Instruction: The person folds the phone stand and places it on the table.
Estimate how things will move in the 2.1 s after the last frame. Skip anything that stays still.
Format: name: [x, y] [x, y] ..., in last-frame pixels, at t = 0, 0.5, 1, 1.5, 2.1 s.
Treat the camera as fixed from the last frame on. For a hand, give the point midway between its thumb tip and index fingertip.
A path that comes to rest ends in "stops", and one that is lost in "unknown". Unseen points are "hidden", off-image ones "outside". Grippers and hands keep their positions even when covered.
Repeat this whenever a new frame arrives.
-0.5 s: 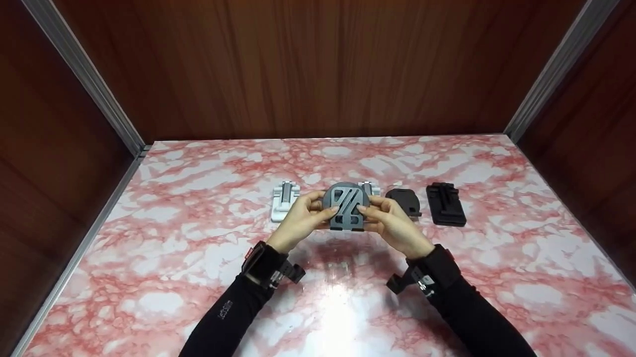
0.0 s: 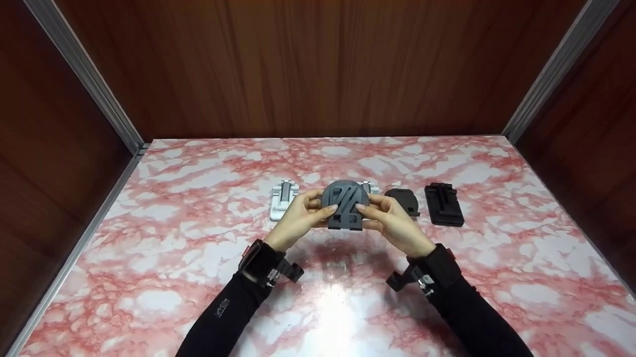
round gray phone stand: [345, 204] [321, 192] [271, 184] [248, 192] [245, 200]
left hand: [341, 198] [318, 188] [270, 178] [247, 185] [242, 195]
right hand: [356, 199] [364, 195] [374, 194] stops

